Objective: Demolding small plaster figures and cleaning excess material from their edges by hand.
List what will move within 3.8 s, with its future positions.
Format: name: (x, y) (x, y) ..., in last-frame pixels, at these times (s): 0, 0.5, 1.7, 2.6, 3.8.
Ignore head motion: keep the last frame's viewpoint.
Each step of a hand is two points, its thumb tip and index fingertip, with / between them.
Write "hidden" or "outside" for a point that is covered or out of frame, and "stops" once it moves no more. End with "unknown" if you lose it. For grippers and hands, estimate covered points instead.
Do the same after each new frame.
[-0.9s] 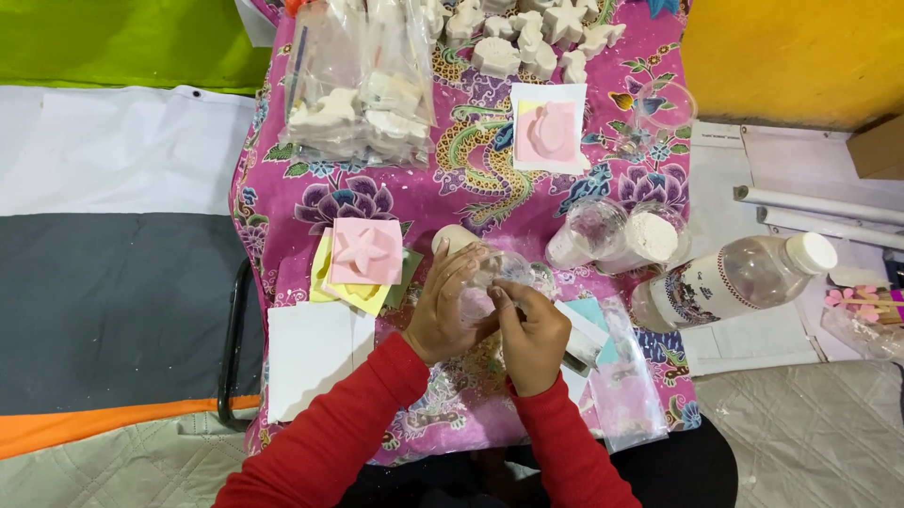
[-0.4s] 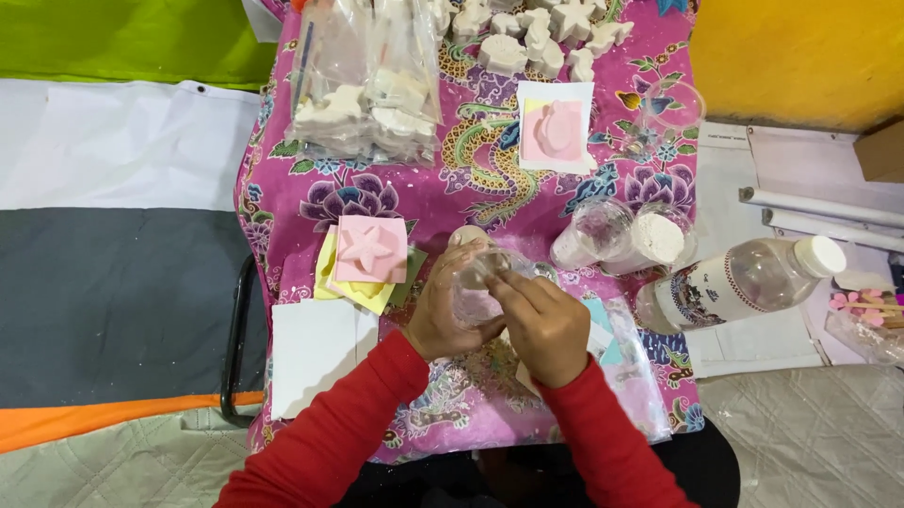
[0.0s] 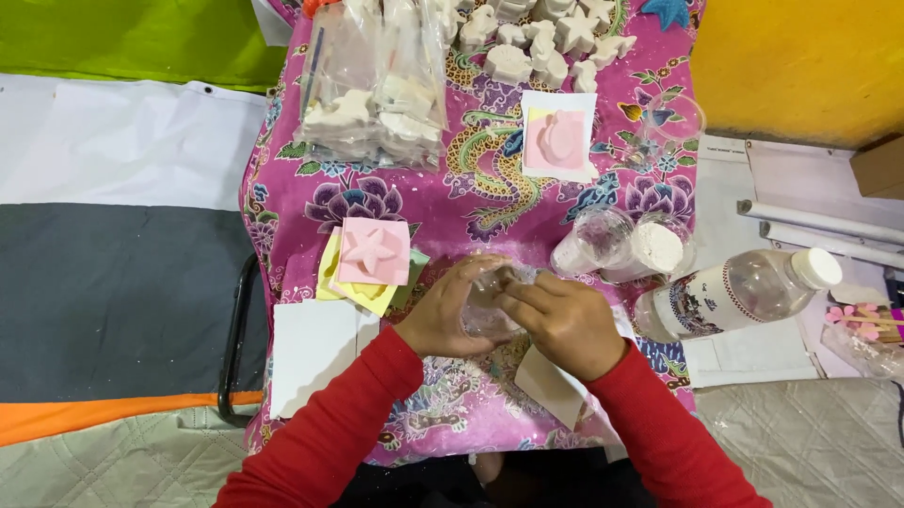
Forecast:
clear plastic cup: (493, 299) (497, 298) (501, 297) (507, 285) (486, 291)
left hand: (503, 337)/(498, 266) (496, 334)/(503, 266) (510, 343)/(507, 269) (519, 337)/(512, 251) (480, 340)/(504, 260)

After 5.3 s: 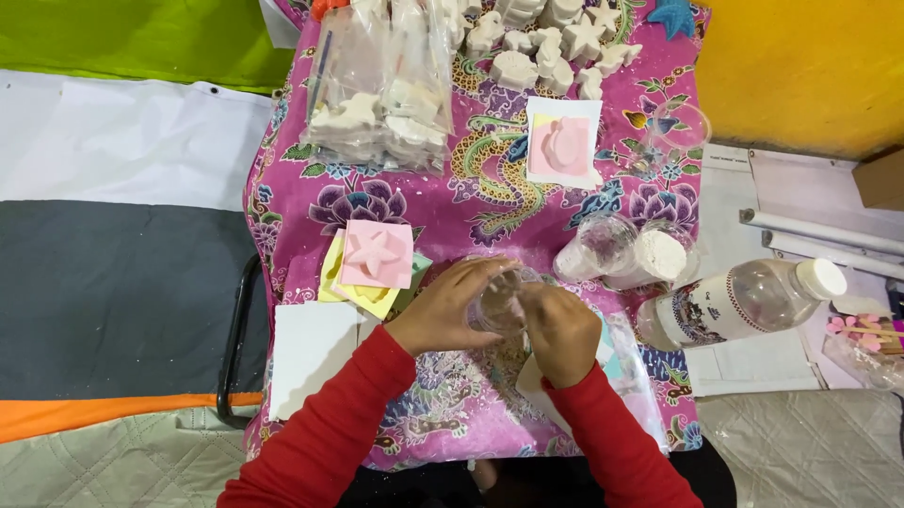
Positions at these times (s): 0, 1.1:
clear plastic cup: (501, 299) (490, 265)
left hand: (493, 336)/(512, 264) (492, 311)/(461, 223)
right hand: (526, 296)/(522, 295) (505, 286)/(534, 225)

